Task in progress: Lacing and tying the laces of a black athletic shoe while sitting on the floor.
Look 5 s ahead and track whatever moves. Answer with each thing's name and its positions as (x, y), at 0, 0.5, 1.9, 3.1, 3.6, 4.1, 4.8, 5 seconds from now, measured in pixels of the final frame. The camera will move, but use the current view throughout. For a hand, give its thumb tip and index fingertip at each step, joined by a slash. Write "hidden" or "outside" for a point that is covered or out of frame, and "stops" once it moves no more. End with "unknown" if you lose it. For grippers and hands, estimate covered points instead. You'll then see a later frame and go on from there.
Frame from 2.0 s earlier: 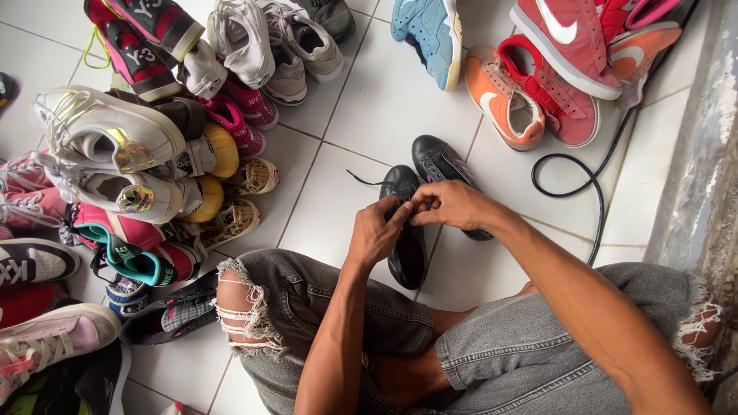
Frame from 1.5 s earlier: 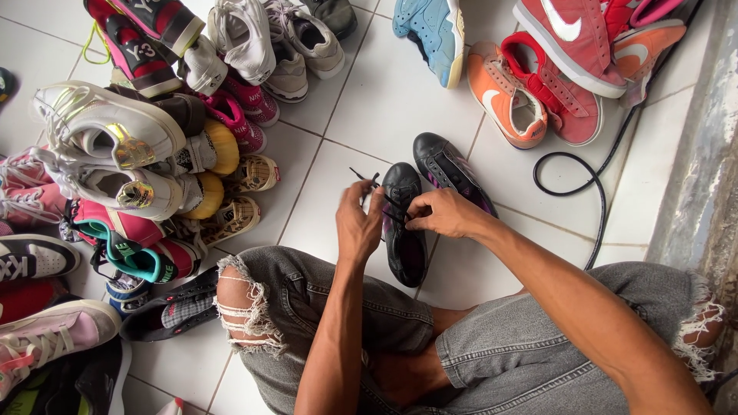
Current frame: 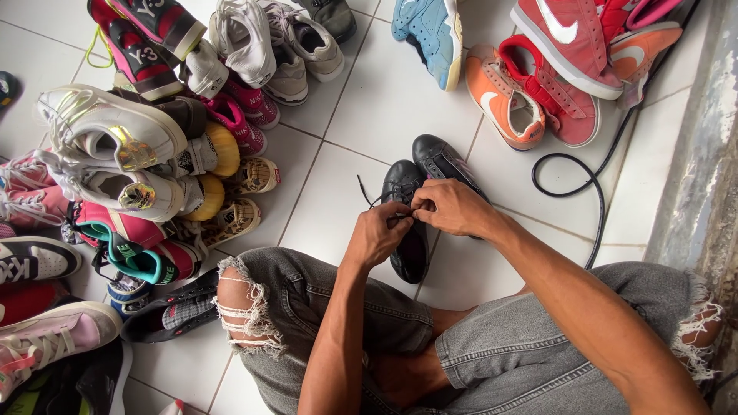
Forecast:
left hand: (411, 221)/(413, 213) (401, 217)/(405, 221) (385, 215)/(381, 201) (382, 209)/(382, 192) (377, 202)/(371, 193) (396, 211)/(389, 220) (397, 211)/(390, 222) (398, 217)/(394, 222)
right hand: (417, 213)/(423, 213) (412, 221)/(415, 215) (427, 220)/(421, 213) (417, 233)/(441, 233) (412, 210)/(409, 193) (412, 234)/(425, 226) (407, 205)/(406, 206) (408, 208)/(406, 207)

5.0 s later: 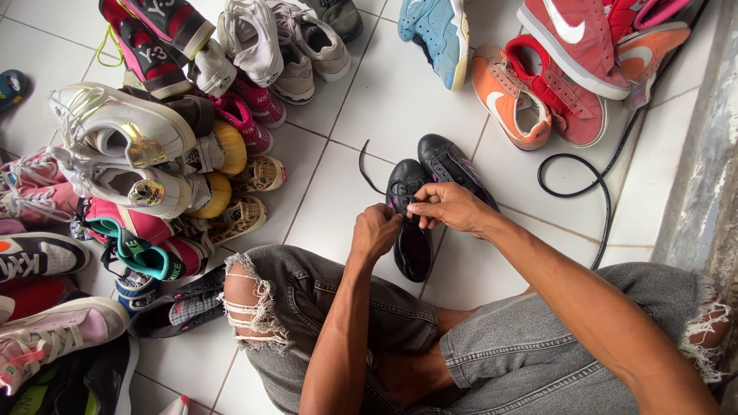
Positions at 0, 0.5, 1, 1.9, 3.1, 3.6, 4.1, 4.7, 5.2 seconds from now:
black shoelace: (405, 203) (405, 202) (403, 197) (405, 200) (411, 214) (411, 214) (414, 217) (413, 219) (408, 204)
left hand: (402, 218)/(398, 223) (413, 205)/(416, 200) (410, 209)/(407, 206) (405, 210)/(410, 219) (394, 221)/(391, 221) (395, 221)/(392, 221) (396, 220)/(395, 221) (394, 215)/(392, 214) (395, 202)/(389, 201)
right hand: (411, 209)/(410, 207) (414, 213)/(412, 208) (420, 220)/(422, 208) (415, 220)/(421, 218) (440, 245)/(450, 242) (427, 243)/(441, 234) (429, 247)/(465, 242) (438, 244)/(460, 251) (420, 265)/(422, 263)

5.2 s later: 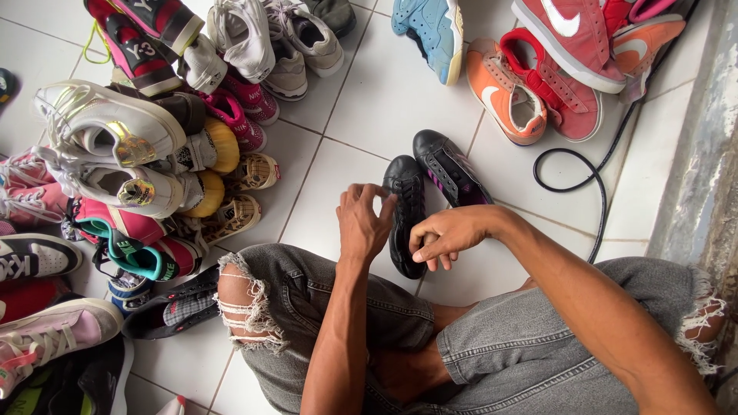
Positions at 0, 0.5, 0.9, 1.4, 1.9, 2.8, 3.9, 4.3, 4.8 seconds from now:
black sneaker with purple stripes: (405, 217) (405, 218) (405, 219) (405, 219) (407, 219) (351, 196) (367, 176) stops
black sneaker with purple stripes: (452, 179) (452, 179) (452, 179) (452, 179) (457, 185) (492, 191) (443, 210) stops
black shoelace: (405, 202) (404, 201) (412, 209) (413, 207) (372, 188) stops
left hand: (391, 199)/(385, 198) (410, 228)/(414, 213) (397, 222)/(404, 216) (389, 219)/(392, 203) (405, 238)/(405, 197) (337, 190)/(348, 184) (424, 228)/(417, 229) stops
right hand: (417, 263)/(419, 260) (427, 218)/(418, 207) (434, 246)/(447, 245) (441, 223)/(443, 224) (463, 178)/(475, 165) (489, 168)/(475, 174) (448, 176)/(442, 177) (442, 193)/(446, 178) (448, 195)/(450, 190)

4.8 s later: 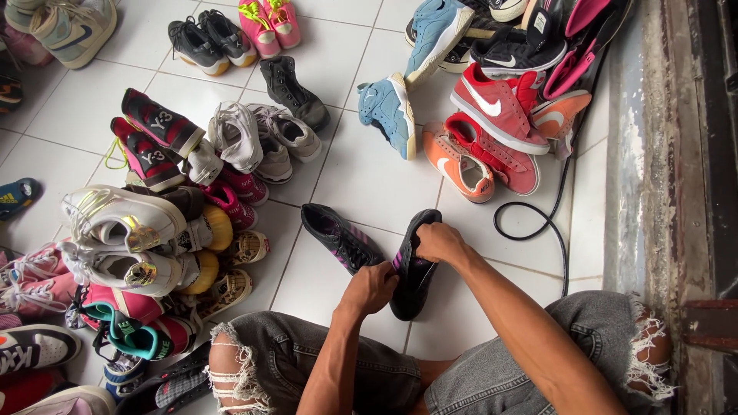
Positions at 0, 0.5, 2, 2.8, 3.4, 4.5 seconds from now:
black shoelace: hidden (415, 244) (426, 266) (402, 244) (376, 231) (388, 245)
left hand: (396, 279)/(392, 281) (398, 270)/(394, 272) (410, 254)/(415, 241) (401, 255)/(399, 246) (314, 246)/(320, 267) (391, 278)/(390, 281)
right hand: (420, 248)/(423, 243) (412, 236)/(426, 238) (413, 242)/(409, 256) (401, 235)/(395, 225) (397, 231)/(392, 224) (416, 258)/(418, 256)

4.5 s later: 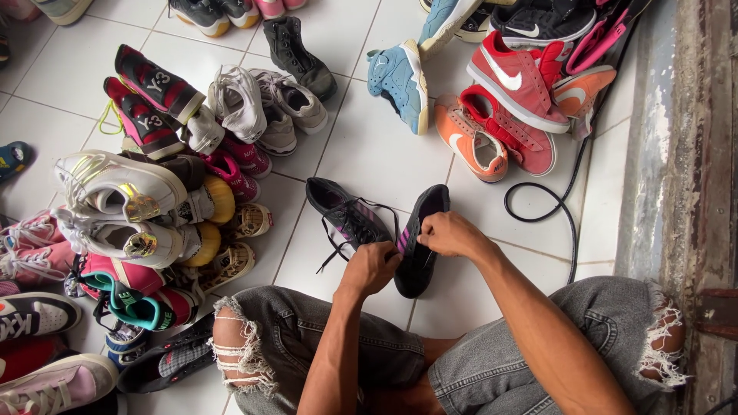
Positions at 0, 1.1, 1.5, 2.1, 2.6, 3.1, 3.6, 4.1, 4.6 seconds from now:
left hand: (397, 259)/(396, 262) (399, 260)/(394, 266) (399, 260)/(393, 266) (400, 268)/(398, 273) (402, 268)/(396, 271) (403, 271)/(398, 275) (406, 268)/(401, 271) (405, 256)/(399, 264) (412, 256)/(403, 268)
right hand: (425, 239)/(426, 237) (410, 250)/(420, 236) (409, 250)/(417, 238) (418, 261)/(410, 248) (413, 262)/(414, 245) (412, 263)/(416, 245) (412, 263)/(415, 247) (417, 261)/(413, 257) (430, 257)/(426, 260)

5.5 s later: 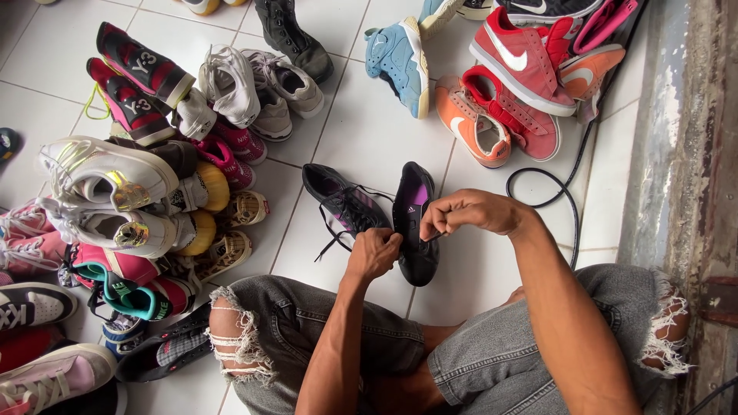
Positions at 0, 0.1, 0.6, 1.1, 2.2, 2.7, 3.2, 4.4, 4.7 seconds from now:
black shoelace: (424, 244) (425, 245) (434, 231) (405, 253) (422, 238) stops
left hand: (397, 241)/(398, 256) (397, 240)/(399, 255) (402, 240)/(395, 259) (382, 239)/(374, 249) (419, 233)/(421, 232) (418, 233)/(419, 230) (415, 247)/(417, 246) stops
right hand: (446, 229)/(444, 235) (451, 225)/(448, 230) (441, 197)/(436, 202) (435, 204)/(435, 212) (433, 226)/(433, 228) (428, 234)/(430, 233) (425, 235)/(445, 247) (421, 232)/(430, 240) (422, 233)/(430, 240)

